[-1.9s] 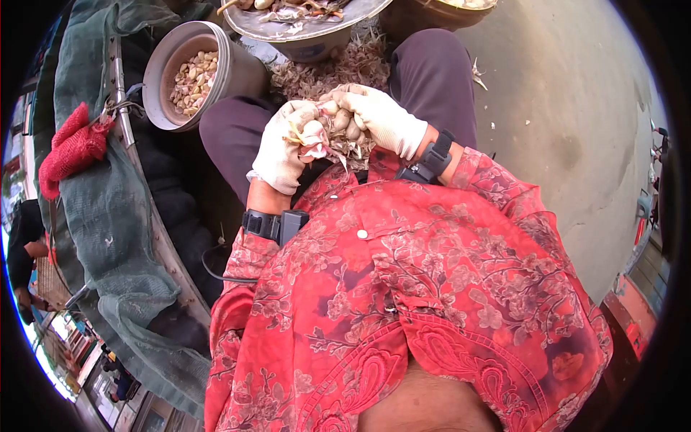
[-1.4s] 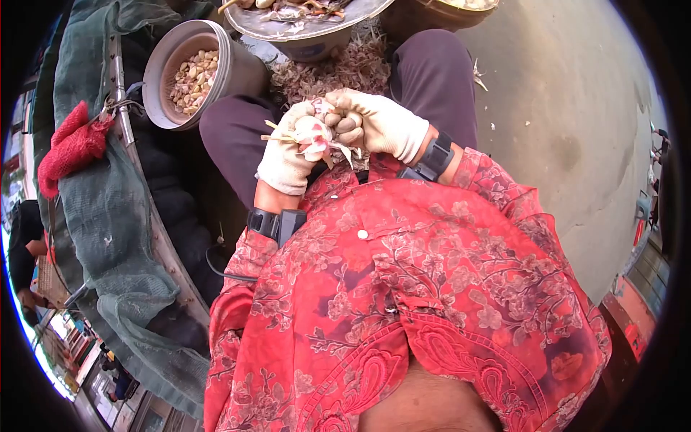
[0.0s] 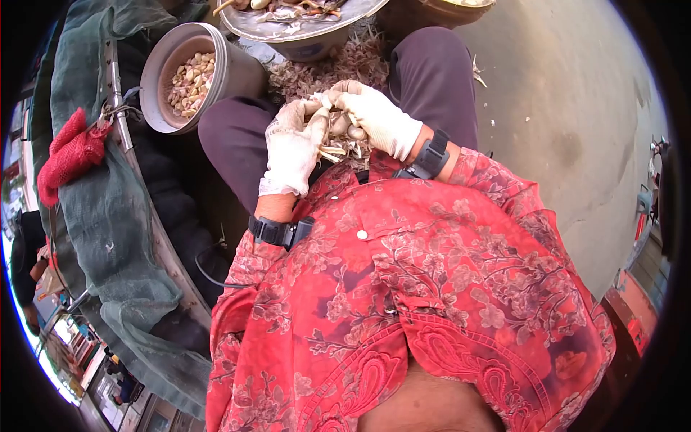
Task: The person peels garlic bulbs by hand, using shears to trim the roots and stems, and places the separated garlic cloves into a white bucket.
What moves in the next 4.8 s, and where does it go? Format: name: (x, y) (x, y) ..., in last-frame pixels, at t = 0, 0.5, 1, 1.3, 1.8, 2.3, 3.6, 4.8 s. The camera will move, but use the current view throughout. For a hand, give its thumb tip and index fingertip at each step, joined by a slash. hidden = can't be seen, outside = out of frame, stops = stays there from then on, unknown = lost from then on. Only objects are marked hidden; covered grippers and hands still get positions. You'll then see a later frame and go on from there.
partly peeled garlic bulb with stem: (326, 147) (313, 134) (325, 145) (321, 135) (302, 133) (297, 131) (318, 116) (318, 131)
peeled garlic clove: (354, 119) (355, 122) (353, 120) (351, 120) (356, 119) (364, 105) hidden hidden
peeled garlic clove: (325, 102) (328, 108) (327, 102) (326, 100) (327, 101) (343, 100) hidden hidden
left hand: (320, 114)/(317, 109) (313, 103)/(314, 108) (324, 112)/(319, 108) (316, 107)/(317, 106) (302, 107)/(312, 102) (303, 116)/(304, 98) (302, 89)/(314, 89) (312, 97)/(317, 94)
right hand: (334, 98)/(328, 100) (336, 99)/(325, 102) (334, 98)/(328, 101) (332, 92)/(326, 99) (336, 94)/(325, 98) (348, 84)/(337, 88) (310, 120)/(329, 105) (329, 98)/(330, 118)

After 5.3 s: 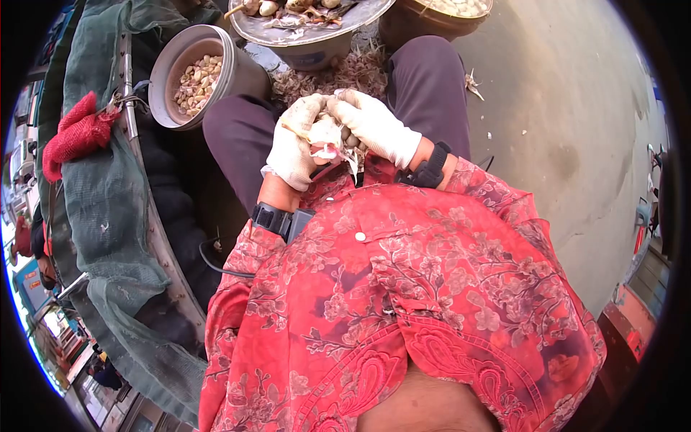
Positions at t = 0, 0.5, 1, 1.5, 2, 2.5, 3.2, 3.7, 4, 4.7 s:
partly peeled garlic bulb with stem: (325, 136) (320, 147) (325, 155) (333, 160) (311, 141) (305, 136) (322, 125) (316, 108) (312, 101) (300, 96)
peeled garlic clove: hidden (348, 113) (349, 113) (352, 125) (340, 113) (344, 92) hidden hidden hidden hidden
left hand: (334, 125)/(331, 100) (325, 111)/(333, 108) (335, 122)/(336, 120) (344, 127)/(346, 129) (320, 125)/(329, 121) (294, 106)/(306, 105) (311, 89)/(322, 96) (296, 72)/(314, 71) (293, 72)/(307, 68) (275, 78)/(301, 78)
right hand: (331, 102)/(329, 107) (344, 93)/(329, 108) (340, 95)/(328, 105) (334, 106)/(330, 118) (334, 96)/(326, 104) (349, 79)/(331, 83) (425, 1)/(406, 9) (323, 100)/(320, 115) (324, 90)/(319, 94) (312, 81)/(323, 99)

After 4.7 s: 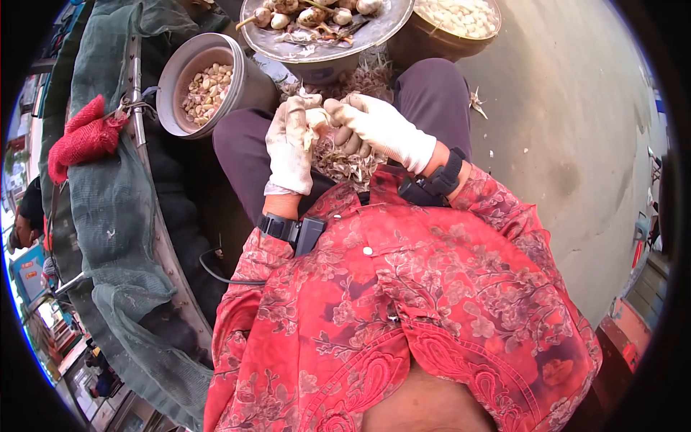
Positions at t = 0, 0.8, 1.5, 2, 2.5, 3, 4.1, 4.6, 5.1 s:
partly peeled garlic bulb with stem: (316, 121) (310, 134) (310, 136) (311, 137) (300, 154) hidden (320, 164) (312, 159) (318, 153)
peeled garlic cloves: hidden hidden hidden hidden (337, 139) (340, 133) (339, 129) (363, 134) hidden
left hand: (293, 101)/(317, 102) (290, 106)/(304, 118) (277, 97)/(292, 117) (270, 103)/(285, 120) (292, 111)/(306, 112) (335, 146)/(336, 138) (323, 131)/(333, 129) (306, 125)/(318, 122) (305, 113)/(321, 124)
right hand: (330, 108)/(338, 124) (317, 134)/(324, 138) (330, 131)/(325, 150) (329, 143)/(324, 148) (344, 140)/(330, 131) (349, 129)/(338, 128) (347, 129)/(333, 120) (355, 123)/(341, 122) (318, 152)/(332, 144)

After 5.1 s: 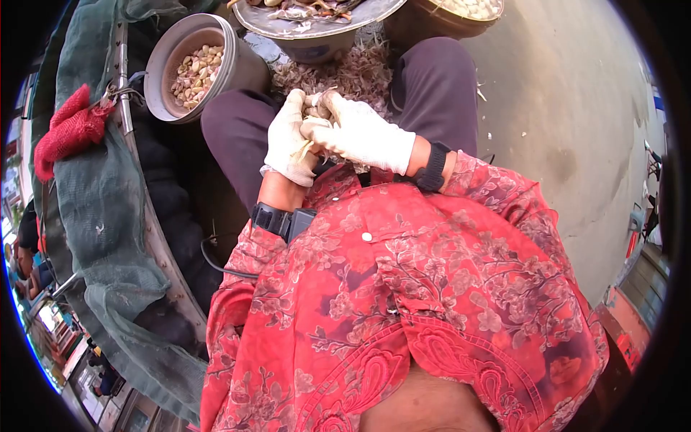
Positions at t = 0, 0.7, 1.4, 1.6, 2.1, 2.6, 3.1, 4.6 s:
partly peeled garlic bulb with stem: (311, 130) (314, 127) (303, 136) (308, 136) (321, 117) (328, 86) (323, 103) (325, 122)
left hand: (298, 89)/(314, 101) (295, 89)/(317, 95) (290, 94)/(310, 103) (296, 98)/(316, 106) (299, 74)/(317, 82) (297, 70)/(332, 74) (304, 76)/(317, 91) (326, 105)/(335, 103)
right hand: (310, 129)/(325, 121) (326, 101)/(319, 111) (402, 28)/(388, 33) outside (347, 83)/(346, 102) (337, 91)/(327, 90) (323, 108)/(340, 93) (330, 93)/(328, 106)

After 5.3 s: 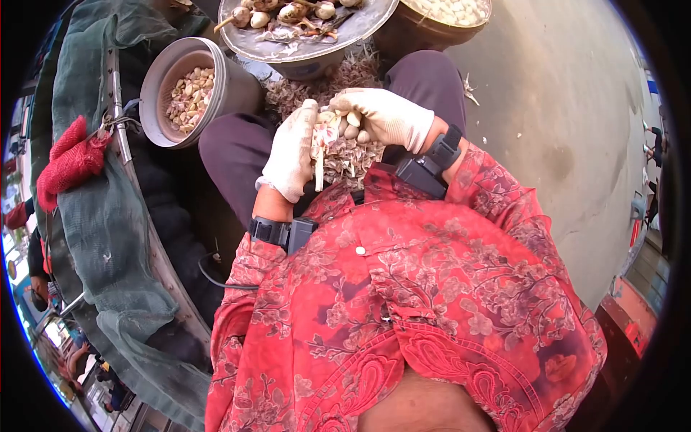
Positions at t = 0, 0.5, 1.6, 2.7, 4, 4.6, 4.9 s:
partly peeled garlic bulb with stem: (325, 132) (333, 110) (324, 123) (317, 131) (310, 132) (293, 112) (291, 116)
small metal trimming blade: (338, 21) (338, 21) (338, 21) (338, 21) (338, 21) (338, 21) (329, 37)
left hand: (312, 103)/(327, 113) (312, 96)/(334, 97) (313, 108)/(328, 106) (313, 118)/(315, 116) (308, 106)/(320, 108) (292, 93)/(301, 85) (290, 93)/(297, 85)
right hand: (336, 99)/(330, 111) (453, 2)/(445, 4) (330, 110)/(334, 109) (332, 126)/(328, 130) (323, 108)/(309, 98) (346, 32)/(346, 29) (345, 34)/(339, 21)

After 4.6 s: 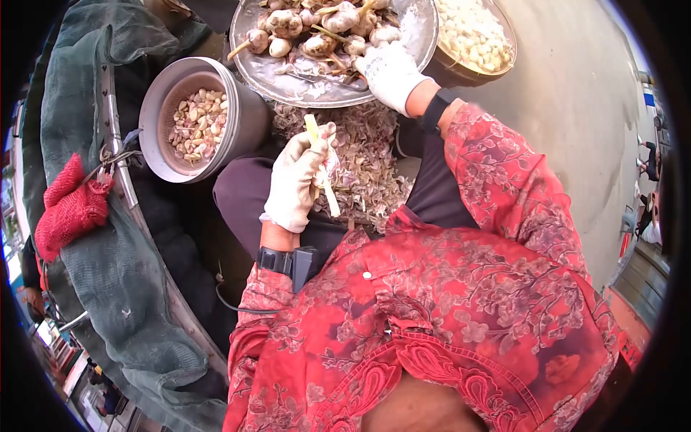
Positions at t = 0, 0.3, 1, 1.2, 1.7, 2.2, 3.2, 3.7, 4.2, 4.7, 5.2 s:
partly peeled garlic bulb with stem: (323, 162) (323, 168) (326, 184) (326, 189) (336, 206) (338, 209) (331, 204) (340, 210) (339, 212) (332, 207) (335, 215)
small metal trimming blade: (337, 79) (350, 76) (345, 166) (344, 175) (352, 188) (351, 190) (352, 192) (349, 188) (352, 191) (346, 199) (350, 191)
left hand: (323, 144)/(328, 132) (323, 146)/(327, 134) (331, 177)/(326, 161) (330, 182)/(325, 165) (344, 203)/(342, 184) (346, 191)/(347, 180) (332, 184)/(340, 184) (342, 189)/(345, 193) (340, 188)/(344, 194) (324, 181)/(338, 181) (332, 191)/(342, 189)
right hand: (368, 72)/(367, 67) (368, 73)/(361, 59) (357, 171)/(360, 176) (357, 181)/(359, 184) (366, 195)/(360, 197) (370, 201)/(347, 188) (366, 198)/(366, 197) (362, 193)/(366, 198) (367, 196)/(367, 202) (357, 206)/(358, 208) (368, 198)/(364, 198)

